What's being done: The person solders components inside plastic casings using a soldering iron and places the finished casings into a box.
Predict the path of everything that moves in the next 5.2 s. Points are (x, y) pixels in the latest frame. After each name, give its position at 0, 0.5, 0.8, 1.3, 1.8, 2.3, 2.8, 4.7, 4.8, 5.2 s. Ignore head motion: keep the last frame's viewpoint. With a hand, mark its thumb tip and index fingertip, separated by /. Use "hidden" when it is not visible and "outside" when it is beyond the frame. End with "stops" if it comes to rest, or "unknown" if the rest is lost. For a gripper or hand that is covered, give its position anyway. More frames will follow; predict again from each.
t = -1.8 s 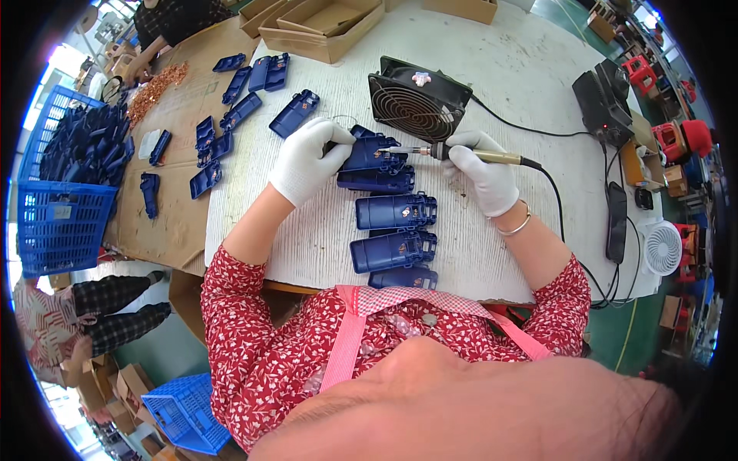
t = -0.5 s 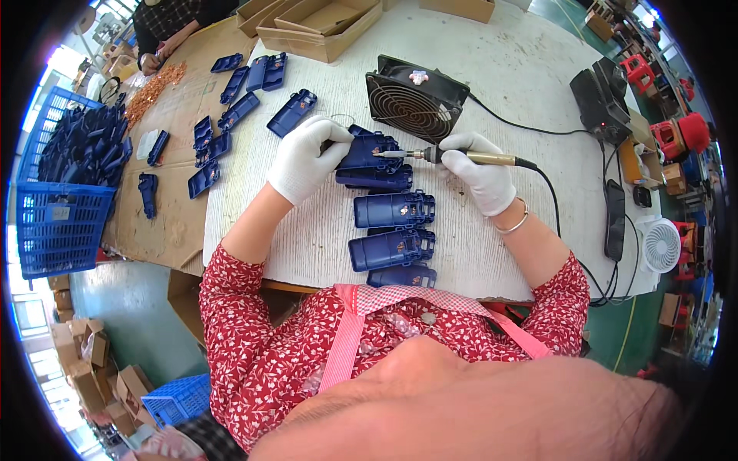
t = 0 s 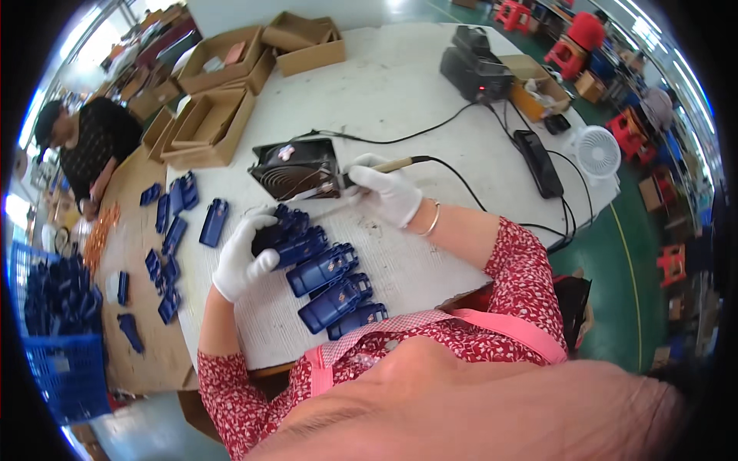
soldering iron: (360, 176) (362, 175) (359, 176) (356, 173) (353, 174) (352, 176) (347, 174) (366, 168) (363, 167) (366, 159)
bunch of blue plastic casings: (317, 272) (320, 274) (319, 275) (329, 282) (330, 276) (333, 278) (335, 284) (226, 327) (222, 332) (207, 390)
left hand: (281, 258)/(272, 221) (286, 268)/(276, 238) (295, 293)/(274, 254) (309, 325)/(295, 260) (310, 285)/(323, 265) (322, 306)/(332, 277) (327, 322)/(340, 282) (247, 325)/(236, 311) (241, 328)/(229, 316) (205, 397)/(198, 396)
right hand: (358, 170)/(353, 170) (351, 170)/(348, 171) (350, 168)/(347, 170) (344, 171)/(340, 173) (341, 173)/(340, 171) (340, 173)/(336, 175) (339, 174)/(335, 175) (360, 164)/(353, 165) (361, 164)/(354, 164) (371, 151)/(361, 154)

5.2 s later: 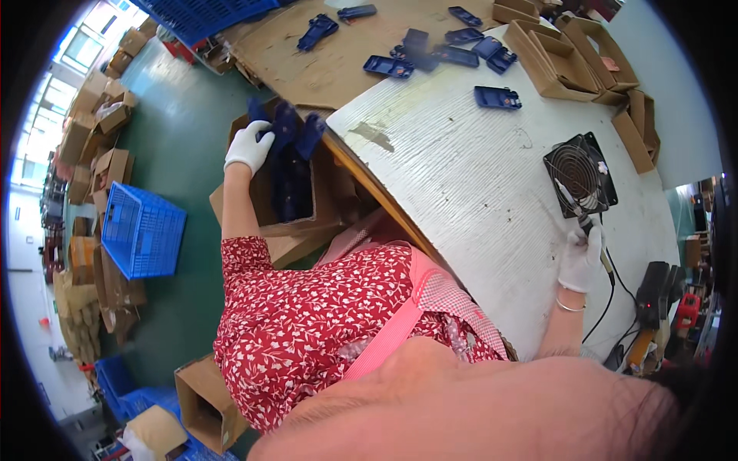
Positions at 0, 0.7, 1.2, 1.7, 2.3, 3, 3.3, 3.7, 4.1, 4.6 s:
bunch of blue plastic casings: (288, 134) (295, 182) (295, 182) (295, 182) hidden hidden hidden hidden hidden hidden
blue plastic casing: (488, 48) (488, 48) (488, 48) (488, 48) (488, 48) (475, 51) (480, 51) (481, 60) stops
blue plastic casing: (389, 67) (389, 67) (389, 67) (389, 67) (397, 56) (457, 105) stops
blue plastic casing: (417, 59) (417, 59) (417, 59) (417, 59) (422, 56) (462, 92) stops
left hand: (274, 134)/(268, 126) (335, 192)/(317, 165) (347, 199)/(340, 175) (329, 180)/(321, 183) (428, 70)/(420, 48) (480, 50)/(466, 30) (481, 62)/(468, 39) (481, 73)/(463, 51) (478, 77)/(457, 52) (481, 63)/(474, 52)

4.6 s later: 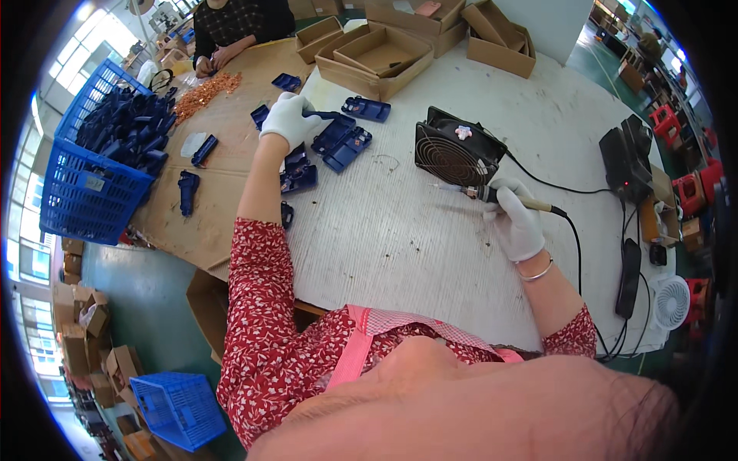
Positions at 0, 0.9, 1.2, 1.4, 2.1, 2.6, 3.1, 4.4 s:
soldering iron: (500, 197) (489, 204) (489, 203) (489, 203) (486, 205) (484, 209) (496, 203) (494, 201)
blue plastic casing: (322, 115) (420, 195) (420, 195) (420, 194) (422, 194) (422, 197) (419, 232) (419, 232)
blue plastic casing: (347, 149) (347, 149) (347, 149) (347, 149) (347, 149) hidden hidden (387, 171)
left hand: (318, 119)/(308, 113) (399, 216)/(396, 208) (400, 217)/(397, 208) (400, 216)/(396, 208) (400, 215)/(397, 206) (399, 216)/(397, 208) (374, 167)/(378, 155) (383, 175)/(379, 143)
right hand: (502, 191)/(496, 186) (488, 201)/(485, 198) (486, 201)/(482, 200) (486, 202)/(482, 200) (485, 204)/(481, 200) (482, 207)/(479, 203) (492, 197)/(485, 194) (492, 198)/(488, 195)

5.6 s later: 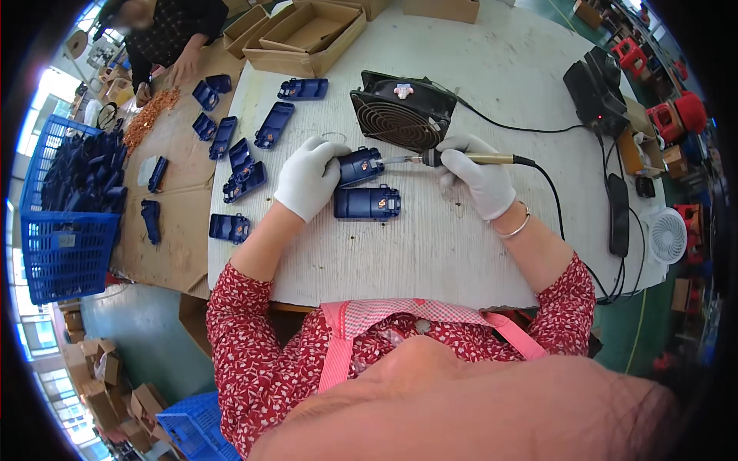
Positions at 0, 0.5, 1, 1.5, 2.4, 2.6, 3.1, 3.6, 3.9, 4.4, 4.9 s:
soldering iron: (449, 158) (440, 164) (439, 165) (437, 168) (451, 157) (449, 157) (444, 157) (444, 161) (443, 163) (440, 165) (451, 155)
blue plastic casing: (355, 167) (361, 171) (360, 171) (358, 171) (359, 202) stops
blue plastic casing: (274, 124) (274, 124) (274, 124) (274, 124) (281, 127) (300, 138) (358, 168) (359, 170) (358, 169) (359, 168) (362, 186)
left hand: (332, 161)/(342, 152) (342, 161)/(350, 155) (343, 162)/(352, 155) (343, 163)/(351, 153) (291, 134)/(282, 126) (296, 130)/(290, 109) (345, 156)/(338, 149) (348, 159)/(340, 152) (349, 158)/(341, 152) (349, 158)/(342, 152) (325, 110)/(323, 102)
right hand: (448, 153)/(442, 151) (437, 164)/(433, 160) (437, 166)/(433, 162) (435, 170)/(431, 163) (453, 153)/(446, 149) (450, 153)/(443, 152) (443, 155)/(438, 152) (440, 161)/(437, 156) (440, 163)/(436, 158) (437, 166)/(432, 160) (452, 150)/(444, 148)

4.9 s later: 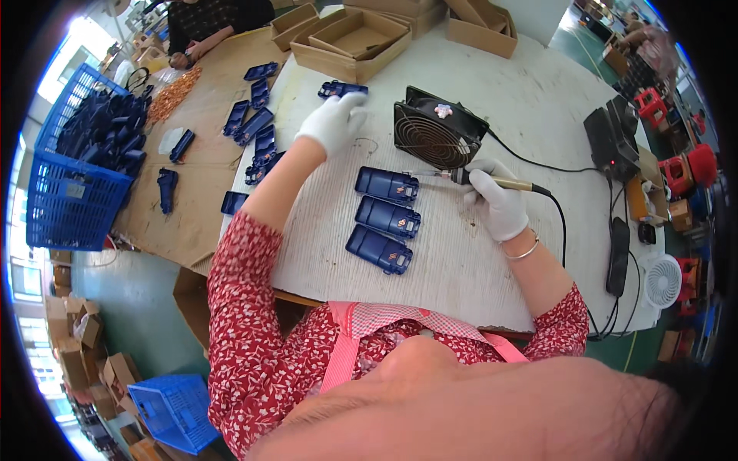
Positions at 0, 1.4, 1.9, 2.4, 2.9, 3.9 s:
soldering iron: (475, 179) (464, 186) (462, 187) (462, 187) (492, 162) (481, 141)
blue plastic casing: (378, 249) (378, 249) (378, 249) (378, 249) (378, 249) (332, 232)
blue plastic casing: (387, 217) (387, 217) (387, 217) (387, 217) (373, 234) (297, 251)
blue plastic casing: (386, 184) (386, 184) (386, 184) (386, 184) (388, 202) (304, 238)
blue plastic casing: (344, 91) (393, 180) (393, 180) (395, 178) (396, 178) (314, 220)
left hand: (365, 116)/(363, 108) (378, 167)/(378, 163) (378, 166)/(378, 163) (378, 165)/(380, 161) (389, 188)/(386, 167) (335, 242)/(334, 221)
right hand: (477, 174)/(470, 171) (463, 187)/(458, 179) (460, 190)/(456, 182) (461, 187)/(457, 178) (500, 161)/(489, 161) (490, 139)/(479, 134)

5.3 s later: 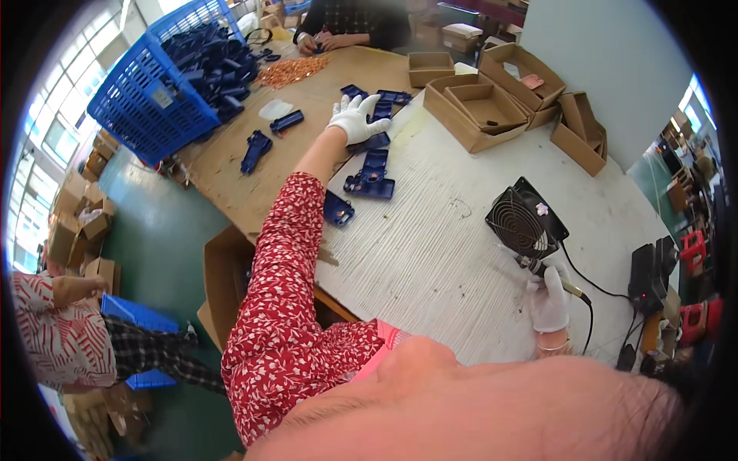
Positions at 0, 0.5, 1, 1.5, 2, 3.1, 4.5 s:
soldering iron: (547, 274) (546, 276) (547, 276) (545, 276) (542, 272) (539, 269) (522, 273)
blue plastic casing: (375, 163) (375, 163) (375, 163) (371, 187) (369, 206) stops
blue plastic casing: (371, 142) (371, 142) (371, 142) (368, 167) (364, 180) stops
blue plastic casing: (394, 98) (394, 98) (387, 109) (403, 133) (429, 146) stops
blue plastic casing: (382, 112) (378, 119) (375, 126) (374, 141) (393, 138) stops
blue plastic casing: hidden hidden hidden (366, 149) (392, 168) stops
blue plastic casing: (354, 92) (354, 92) (345, 110) (336, 128) (327, 147) (468, 245) (465, 241)
left hand: (388, 126)/(375, 97) (401, 110)/(386, 99) (396, 108)/(375, 102) (399, 128)/(379, 124) (339, 141)/(332, 133) (463, 229)/(461, 224) (459, 225)/(456, 220)
right hand: (551, 269)/(545, 264) (551, 277)/(546, 269) (550, 276)/(547, 268) (550, 273)/(544, 263) (545, 269)/(539, 261) (546, 270)/(540, 265) (520, 274)/(520, 266)

